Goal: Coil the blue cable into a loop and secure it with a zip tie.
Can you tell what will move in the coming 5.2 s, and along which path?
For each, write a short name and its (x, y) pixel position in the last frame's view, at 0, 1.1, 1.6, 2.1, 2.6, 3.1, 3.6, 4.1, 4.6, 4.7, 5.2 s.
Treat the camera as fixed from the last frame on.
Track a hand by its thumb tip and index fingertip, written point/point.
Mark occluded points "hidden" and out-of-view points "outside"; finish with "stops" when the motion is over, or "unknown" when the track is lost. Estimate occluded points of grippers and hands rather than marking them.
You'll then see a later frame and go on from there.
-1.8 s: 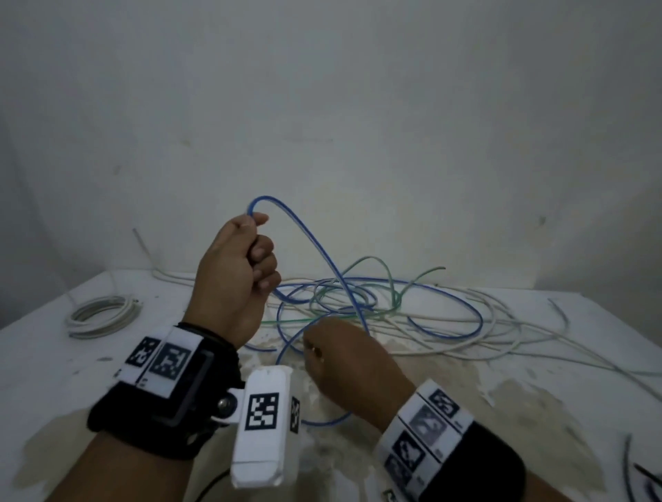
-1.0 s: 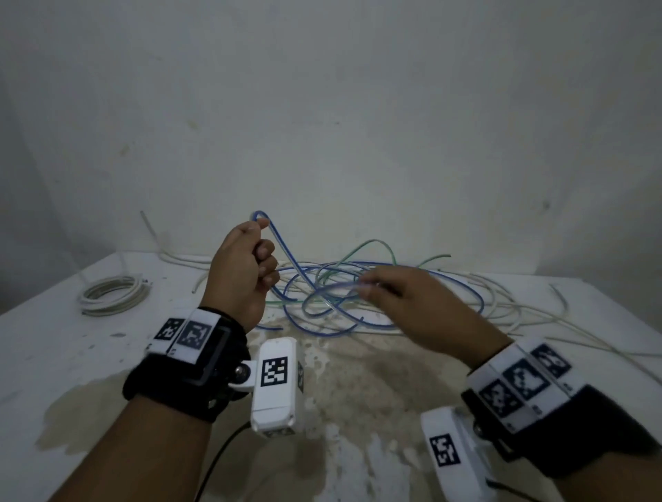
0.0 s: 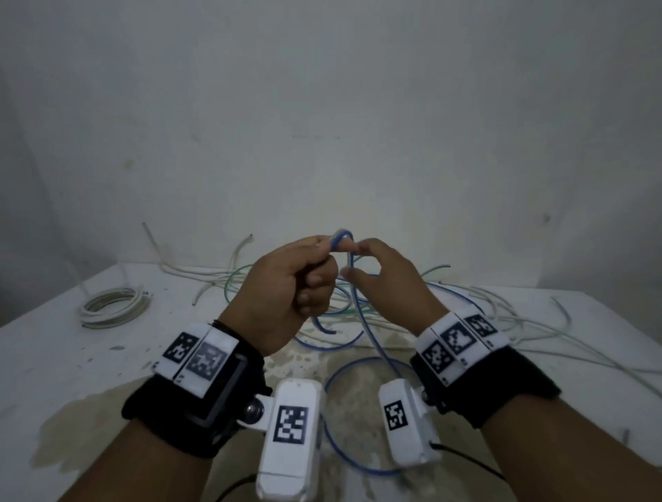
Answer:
blue cable: (364, 326) (381, 308) (376, 264) (326, 282) (328, 249) (373, 274) (369, 278) (374, 276) (349, 271) (348, 267) (333, 255)
left hand: (328, 244)/(356, 247) (285, 229)/(297, 231) (306, 240)/(319, 230) (339, 269)/(352, 264) (288, 218)/(305, 241) (355, 284)/(374, 289) (357, 287)/(375, 300) (352, 281)/(368, 308) (316, 227)/(325, 255) (311, 220)/(324, 248) (270, 207)/(291, 224)
right hand: (341, 263)/(347, 247) (387, 311)/(358, 288) (395, 299)/(380, 289) (355, 305)/(353, 318) (370, 290)/(389, 314) (361, 287)/(362, 308) (356, 254)/(365, 281) (380, 239)/(382, 268) (383, 241)/(372, 267) (379, 248)/(363, 264) (376, 309)/(356, 300)

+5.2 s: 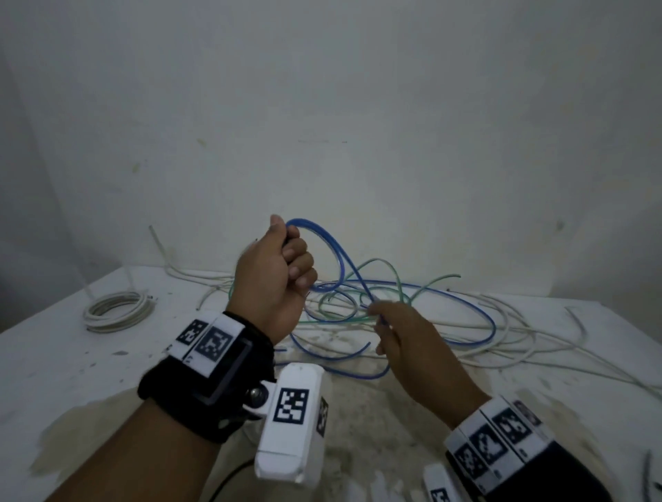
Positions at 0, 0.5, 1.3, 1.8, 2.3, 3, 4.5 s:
blue cable: (338, 264) (359, 261) (383, 303) (375, 309) (373, 309) (380, 316) (359, 345)
left hand: (274, 214)/(294, 232) (300, 237)/(308, 246) (315, 268)/(324, 282) (334, 284)/(350, 298) (368, 301)/(387, 311) (345, 291)/(354, 305) (350, 314)/(362, 328)
right hand: (382, 320)/(361, 311) (437, 314)/(432, 308) (452, 298)/(437, 313) (361, 324)/(377, 344) (356, 332)/(367, 356) (415, 310)/(415, 337) (357, 293)/(349, 295)

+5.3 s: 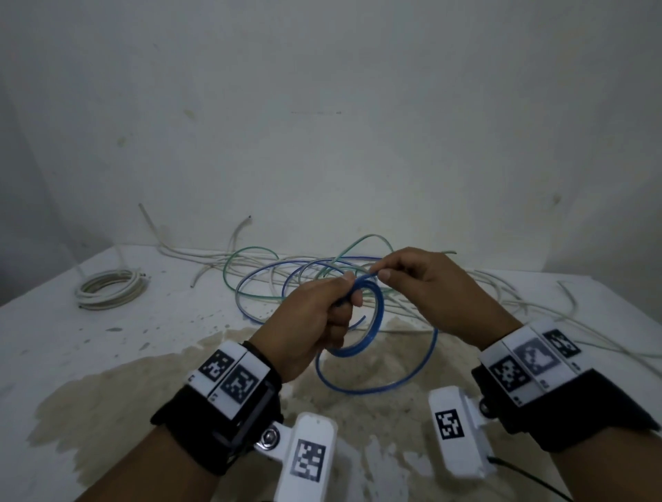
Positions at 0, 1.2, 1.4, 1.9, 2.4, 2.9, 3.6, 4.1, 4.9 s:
blue cable: (359, 318) (424, 248) (421, 273) (410, 322) (414, 349) (413, 348) (411, 340) (432, 361) (432, 384)
left hand: (348, 270)/(357, 303) (395, 304)/(418, 348) (367, 290)/(377, 286) (378, 286)/(386, 265) (386, 304)/(411, 312) (412, 311)/(410, 329) (394, 301)/(403, 309) (405, 317)/(415, 329) (412, 311)/(423, 347)
right hand: (377, 267)/(368, 271) (460, 226)/(437, 239) (459, 252)/(439, 252) (437, 301)/(425, 294) (432, 314)/(419, 314) (439, 310)/(443, 314) (436, 317)/(430, 311) (444, 320)/(423, 313) (426, 324)/(418, 332)

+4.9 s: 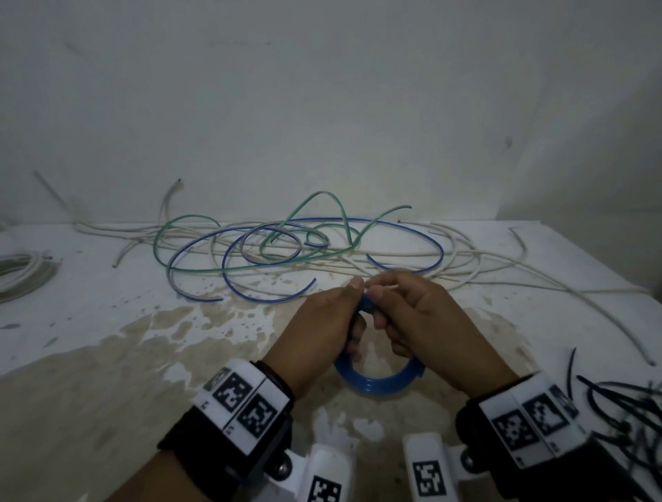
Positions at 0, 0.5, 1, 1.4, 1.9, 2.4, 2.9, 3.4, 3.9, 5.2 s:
blue cable: (379, 349) (386, 328) (510, 405) (467, 374) (457, 367) (444, 352) (381, 314) (383, 318) (375, 320) (372, 339)
black zip tie: hidden hidden hidden hidden hidden (554, 299) (415, 342) (357, 258) (349, 259) (393, 277)
left hand: (355, 271)/(368, 310) (344, 290)/(372, 306) (490, 330)/(513, 343) (444, 320)/(457, 320) (423, 318)/(449, 319) (411, 305)/(430, 305) (357, 281)/(366, 282) (363, 275)/(373, 272) (359, 272)/(363, 253) (378, 284)/(389, 289)
right hand: (371, 285)/(363, 294) (414, 290)/(390, 273) (513, 334)/(512, 345) (593, 373)/(593, 384) (589, 425)/(614, 422) (561, 322)/(562, 330) (437, 344)/(420, 344) (386, 285)/(371, 284) (375, 285)/(373, 278) (406, 274)/(398, 261)

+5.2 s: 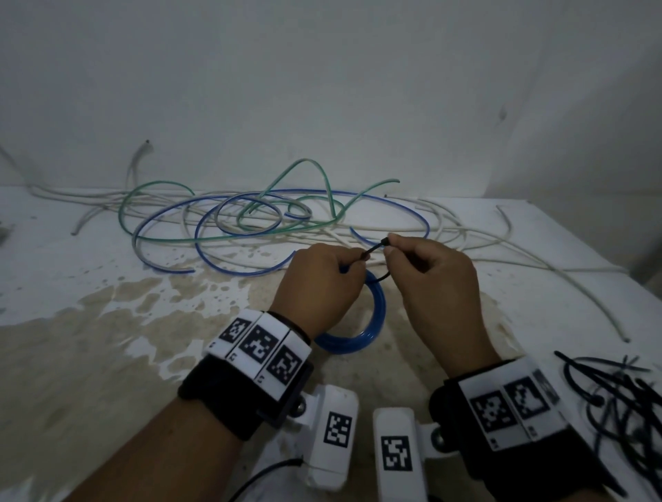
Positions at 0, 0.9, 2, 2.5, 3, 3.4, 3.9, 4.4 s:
blue cable: (352, 314) (363, 316) (371, 317) (371, 315) (377, 321) (378, 312) (386, 317) (382, 326)
black zip tie: (376, 248) (382, 255) (404, 255) (411, 257) (410, 249) (407, 240) (403, 248) (404, 249)
left hand: (360, 256)/(372, 262) (373, 260)/(382, 273) (382, 264)/(396, 272) (382, 263)/(394, 276) (393, 256)/(398, 256) (385, 255)/(390, 257) (372, 264)/(379, 270) (391, 269)/(399, 266)
right hand: (390, 245)/(382, 232) (390, 248)/(389, 248) (390, 256)/(384, 265) (390, 254)/(382, 263) (394, 249)/(386, 254) (407, 230)/(396, 245) (397, 249)/(390, 260) (402, 248)/(393, 257)

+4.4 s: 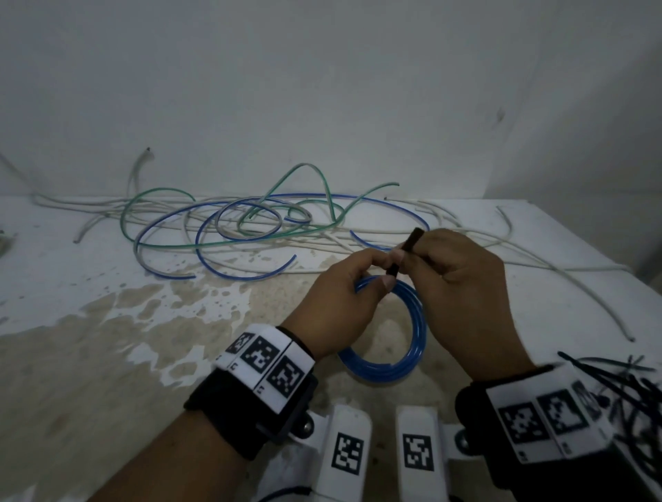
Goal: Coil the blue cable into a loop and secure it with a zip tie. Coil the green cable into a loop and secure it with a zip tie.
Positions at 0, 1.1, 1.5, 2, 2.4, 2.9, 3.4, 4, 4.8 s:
blue cable: (383, 329) (261, 340) (74, 358) outside outside outside outside stops
black zip tie: (403, 252) (259, 266) (58, 269) outside outside outside outside outside outside
left hand: (390, 271)/(399, 268) (234, 273)/(250, 270) (12, 282)/(42, 279) outside outside outside outside outside (3, 226)/(16, 219)
right hand: (401, 250)/(392, 259) (236, 266)/(222, 282) (3, 282)/(12, 303) outside outside outside outside outside (177, 251)/(182, 273)

